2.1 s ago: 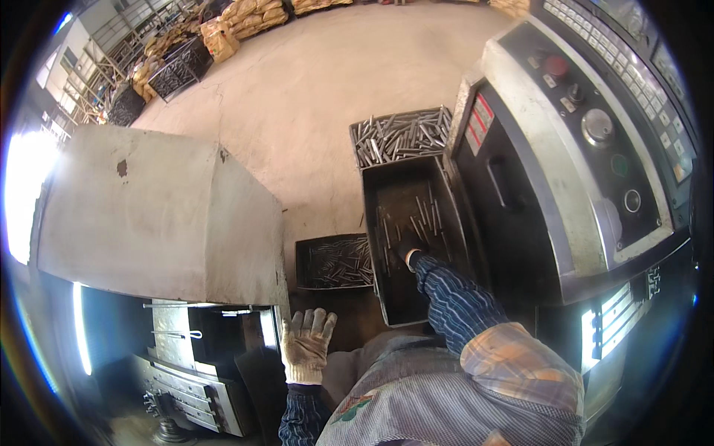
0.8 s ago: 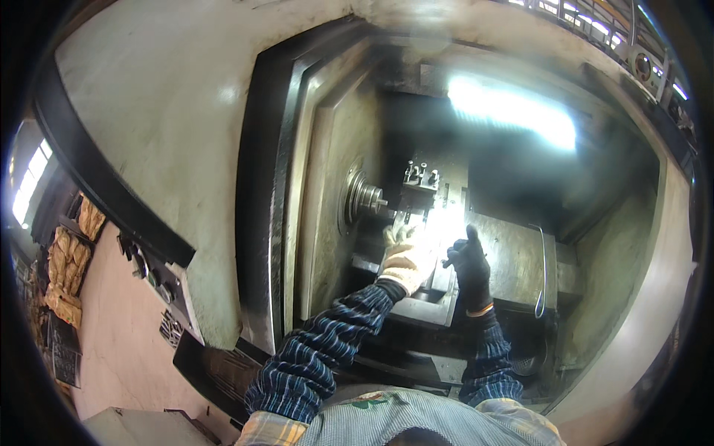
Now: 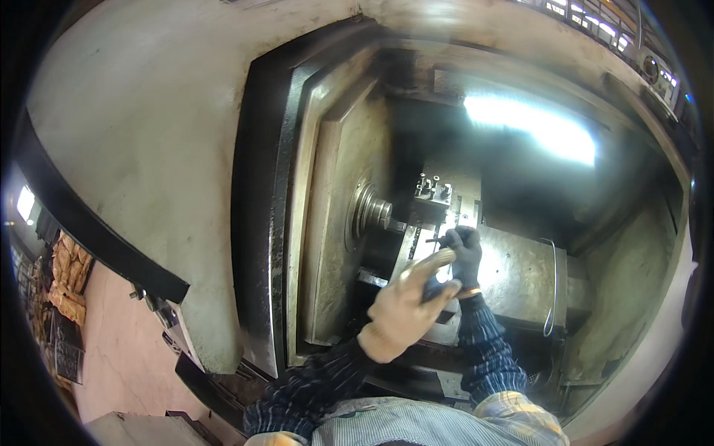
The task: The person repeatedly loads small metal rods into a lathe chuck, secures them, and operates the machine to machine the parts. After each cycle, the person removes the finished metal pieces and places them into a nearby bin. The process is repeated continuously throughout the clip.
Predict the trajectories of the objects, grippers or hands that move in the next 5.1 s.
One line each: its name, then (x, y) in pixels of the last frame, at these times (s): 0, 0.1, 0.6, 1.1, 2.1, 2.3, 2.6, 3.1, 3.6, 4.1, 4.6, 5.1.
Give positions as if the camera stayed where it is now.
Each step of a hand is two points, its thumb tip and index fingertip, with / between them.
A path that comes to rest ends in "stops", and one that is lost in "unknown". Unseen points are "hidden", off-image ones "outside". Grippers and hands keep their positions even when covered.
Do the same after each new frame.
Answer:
small metal rod: (436, 240) (418, 221) (399, 212) hidden hidden hidden hidden hidden hidden hidden hidden hidden
small metal rod: (440, 279) (390, 305) (144, 317) (158, 329) (149, 442) outside hidden hidden hidden hidden hidden hidden
left hand: (455, 284)/(447, 251) (408, 304)/(404, 268) (148, 307)/(136, 283) (165, 314)/(151, 301) (164, 405)/(137, 389) outside/(135, 434) unknown
right hand: (451, 230)/(453, 229) (432, 214)/(434, 213) (398, 210)/(406, 206) (381, 208)/(387, 200) (282, 245)/(291, 205) (176, 383)/(162, 362) outside unknown

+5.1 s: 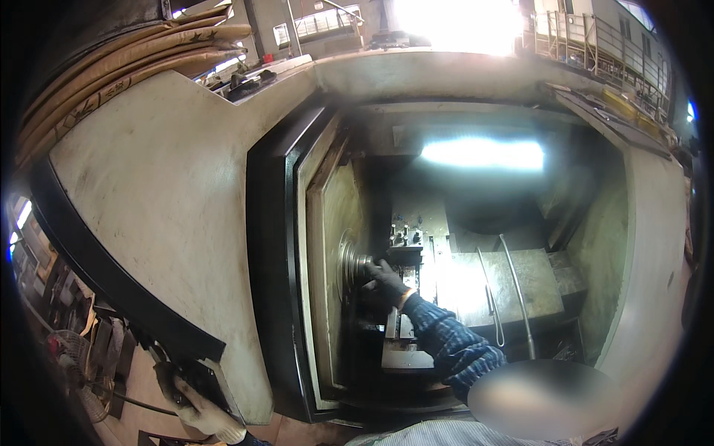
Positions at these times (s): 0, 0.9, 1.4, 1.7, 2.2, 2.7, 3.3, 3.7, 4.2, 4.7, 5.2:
small metal rod: hidden hidden (361, 375) (425, 353) (447, 398) (473, 433) hidden hidden hidden hidden hidden
left hand: (176, 380)/(162, 364) (216, 412)/(201, 398) (410, 392)/(423, 374) (464, 369)/(475, 360) (484, 422)/(496, 414) outside unknown
right hand: (369, 263)/(369, 264) (356, 275)/(366, 265) (526, 377)/(534, 365) outside outside outside unknown

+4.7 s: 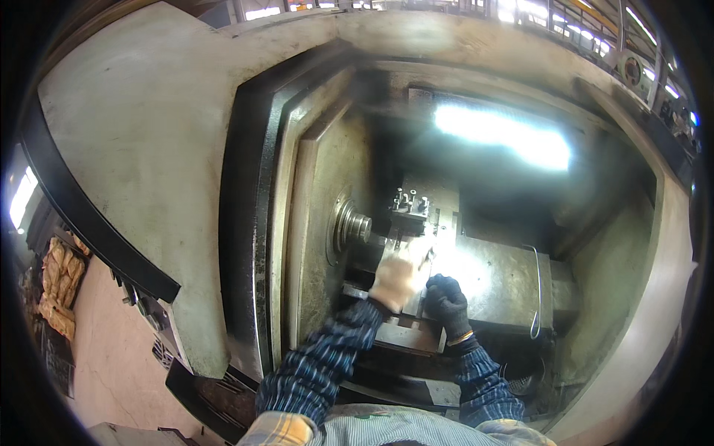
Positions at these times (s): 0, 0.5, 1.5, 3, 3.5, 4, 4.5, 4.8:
small metal rod: (427, 255) (172, 368) (167, 320) outside hidden hidden hidden hidden
small metal rod: (245, 372) (173, 376) hidden outside hidden hidden hidden hidden
small metal rod: (437, 280) (377, 228) hidden hidden hidden hidden hidden hidden
left hand: (432, 259)/(433, 243) (179, 362)/(174, 329) (162, 314)/(151, 302) outside unknown
right hand: (434, 288)/(436, 279) (379, 236)/(384, 234) (376, 217)/(380, 209) (237, 286)/(234, 272) unknown

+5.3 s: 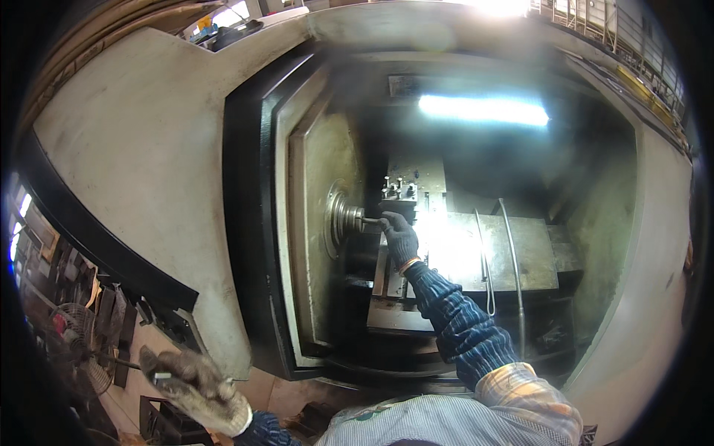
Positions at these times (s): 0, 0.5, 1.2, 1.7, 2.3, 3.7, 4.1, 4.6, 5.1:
small metal rod: (373, 221) (355, 218) (371, 216) hidden hidden hidden hidden hidden hidden
small metal rod: (163, 378) (178, 376) (201, 372) (276, 373) (415, 388) hidden hidden hidden hidden
small metal rod: hidden hidden (193, 364) (281, 377) (428, 384) hidden hidden hidden hidden
left hand: (164, 382)/(166, 358) (161, 332)/(152, 319) (198, 343)/(185, 330) (304, 372)/(307, 354) (439, 389)/(451, 382) unknown
right hand: (380, 220)/(386, 213) (361, 214)/(360, 215) (389, 206)/(362, 207) (442, 320)/(453, 304) outside unknown

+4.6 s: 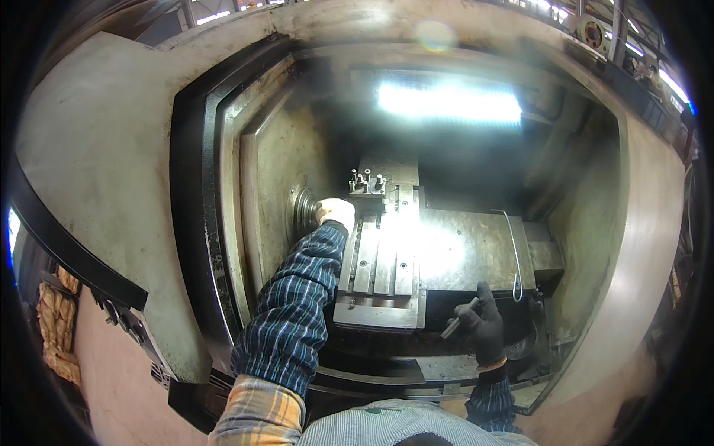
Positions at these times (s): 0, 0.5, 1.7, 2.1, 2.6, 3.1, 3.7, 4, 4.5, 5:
small metal rod: (347, 280) (278, 307) hidden (177, 372) outside hidden hidden hidden hidden hidden
small metal rod: hidden hidden hidden (170, 361) outside hidden hidden hidden hidden hidden
small metal rod: (320, 249) (307, 290) (171, 350) (178, 343) (178, 435) hidden hidden hidden hidden hidden
small metal rod: (460, 318) (392, 243) (337, 197) hidden hidden hidden hidden hidden hidden hidden
left hand: (340, 214)/(332, 205) (302, 294)/(290, 265) (163, 346)/(144, 336) (179, 359)/(156, 346) outside/(165, 438) unknown
right hand: (465, 309)/(469, 294) (417, 233)/(410, 234) (344, 224)/(334, 203) (351, 195)/(350, 173) (279, 220)/(276, 190) outside/(168, 441) unknown

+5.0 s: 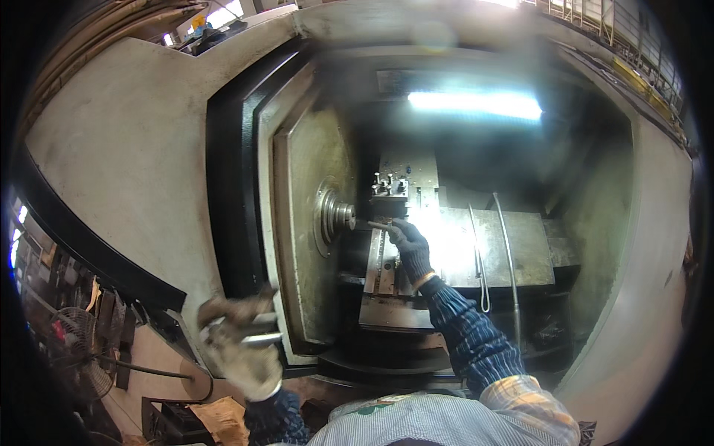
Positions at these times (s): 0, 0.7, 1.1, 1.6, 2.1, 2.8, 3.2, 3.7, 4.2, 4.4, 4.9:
small metal rod: (262, 338) (205, 367) (183, 377) (177, 376) (189, 365) (393, 429) (488, 421) hidden hidden hidden hidden
small metal rod: hidden hidden (175, 370) (170, 367) (181, 361) (408, 421) (487, 410) hidden hidden hidden hidden
small metal rod: hidden hidden (172, 361) (167, 360) (182, 351) (410, 418) (490, 410) hidden hidden hidden hidden
small metal rod: (378, 225) (350, 213) (362, 212) (353, 215) (353, 215) hidden hidden hidden hidden hidden hidden
left hand: (231, 330)/(222, 306) (159, 338)/(151, 329) (181, 345)/(168, 342) (178, 345)/(166, 343) (190, 338)/(177, 329) (414, 360)/(422, 366) (495, 386)/(491, 397) (498, 426)/(484, 436) outside outside unknown
right hand: (392, 231)/(392, 224) (344, 216)/(355, 214) (347, 228)/(352, 216) (450, 229)/(459, 222) (456, 298)/(458, 294) (486, 417)/(480, 421) outside outside outside outside unknown

